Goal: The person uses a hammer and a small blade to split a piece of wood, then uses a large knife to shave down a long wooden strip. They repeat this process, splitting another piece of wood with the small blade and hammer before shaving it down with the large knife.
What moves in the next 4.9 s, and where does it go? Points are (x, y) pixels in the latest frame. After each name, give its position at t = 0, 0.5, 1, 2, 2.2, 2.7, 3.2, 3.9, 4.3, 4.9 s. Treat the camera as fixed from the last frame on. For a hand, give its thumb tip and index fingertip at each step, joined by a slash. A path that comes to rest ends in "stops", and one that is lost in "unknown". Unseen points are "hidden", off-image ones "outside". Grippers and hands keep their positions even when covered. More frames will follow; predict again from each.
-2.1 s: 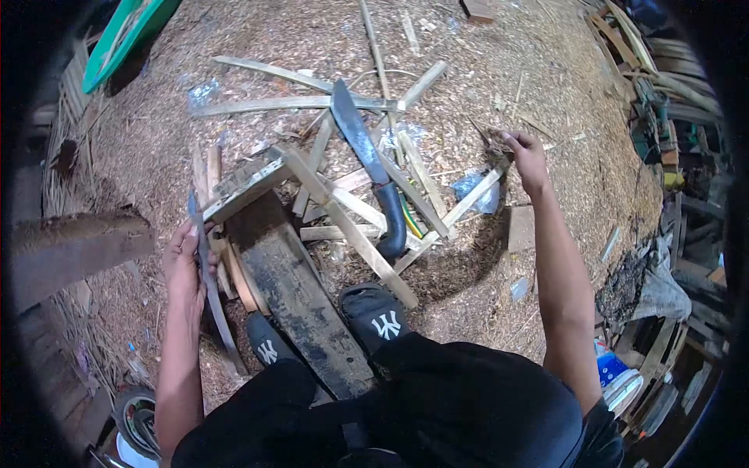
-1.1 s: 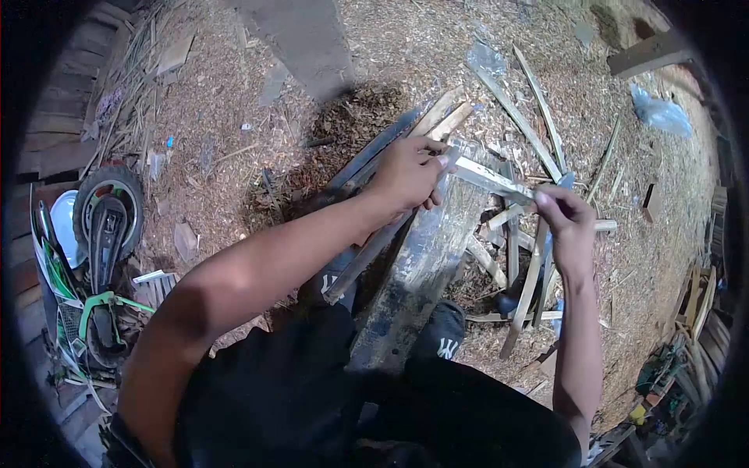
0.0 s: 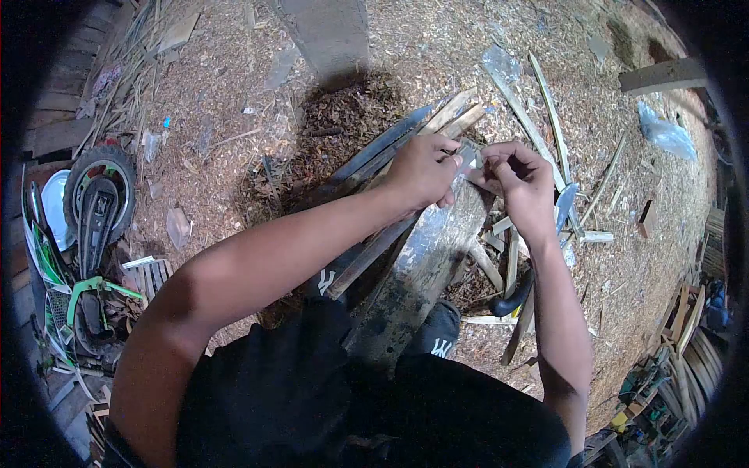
right hand: (492, 160)/(483, 151) (482, 154)/(477, 141) (481, 157)/(480, 149) (478, 159)/(485, 157) stops

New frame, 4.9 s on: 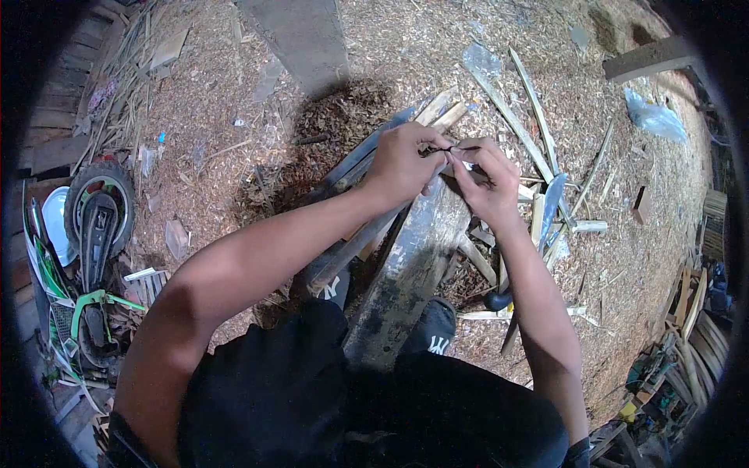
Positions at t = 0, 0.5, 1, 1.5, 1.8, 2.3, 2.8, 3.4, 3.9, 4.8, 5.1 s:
U-shaped frame of wooden strips: (475, 177) (475, 174) (477, 175) (478, 174) (479, 174) (468, 173) (481, 176) (490, 179) stops
wooden-handled hammer: hidden hidden hidden hidden hidden hidden hidden (546, 276) (546, 273) (614, 279) (525, 204)
right hand: (454, 159)/(459, 154) (455, 158)/(462, 154) (457, 156)/(463, 154) (456, 155)/(464, 154) (456, 156)/(464, 155) (468, 150)/(471, 142) (530, 140)/(519, 134) (598, 275)/(588, 269) (536, 285)/(539, 283) (613, 317)/(606, 312) (549, 274)/(552, 236)

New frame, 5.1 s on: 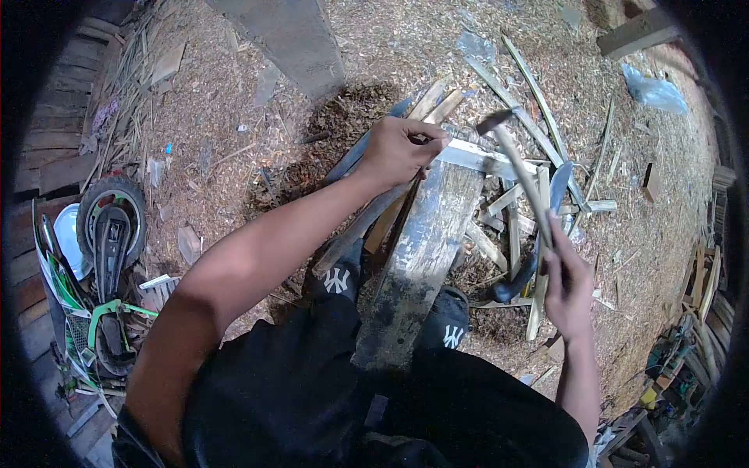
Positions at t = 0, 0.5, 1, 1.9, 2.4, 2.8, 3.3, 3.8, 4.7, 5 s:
wooden-handled hammer: (523, 179) (512, 171) (504, 184) (510, 181) (504, 183) (504, 182) (525, 161) (504, 185) (513, 169) (513, 171)
right hand: (556, 252)/(556, 211) (537, 244)/(535, 205) (532, 245)/(529, 206) (532, 245)/(531, 208) (528, 247)/(525, 206) (530, 243)/(528, 203) (545, 237)/(547, 197) (537, 243)/(532, 202) stops

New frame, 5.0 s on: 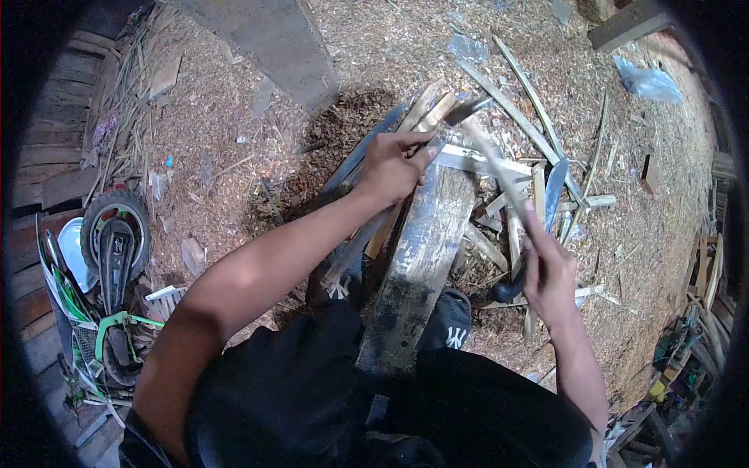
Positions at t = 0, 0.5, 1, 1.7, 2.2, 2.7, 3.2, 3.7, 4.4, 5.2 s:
wooden-handled hammer: (503, 173) (489, 189) (493, 189) (493, 186) (492, 185) (509, 169) (499, 178) (494, 186) (497, 182) (505, 176)
left hand: (436, 153)/(435, 141) (428, 160)/(432, 143) (426, 153)/(431, 137) (426, 152)/(433, 136) (427, 151)/(431, 136) (425, 150)/(431, 137) (426, 149)/(430, 137) (425, 151)/(429, 140) (428, 149)/(430, 138) (428, 148)/(418, 133)

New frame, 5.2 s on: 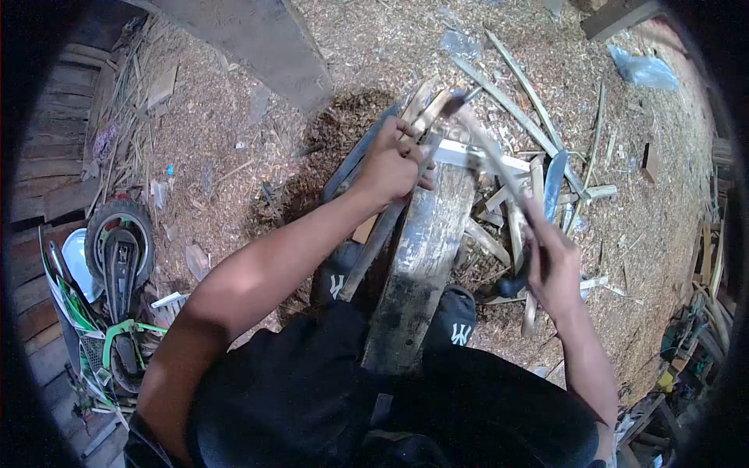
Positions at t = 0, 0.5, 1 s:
wooden-handled hammer: (502, 170) (493, 177) (524, 177)
left hand: (424, 145)/(414, 131) (424, 147)/(414, 135) (426, 143)/(437, 133)
right hand: (530, 238)/(525, 194) (526, 233)/(517, 194) (542, 234)/(542, 200)

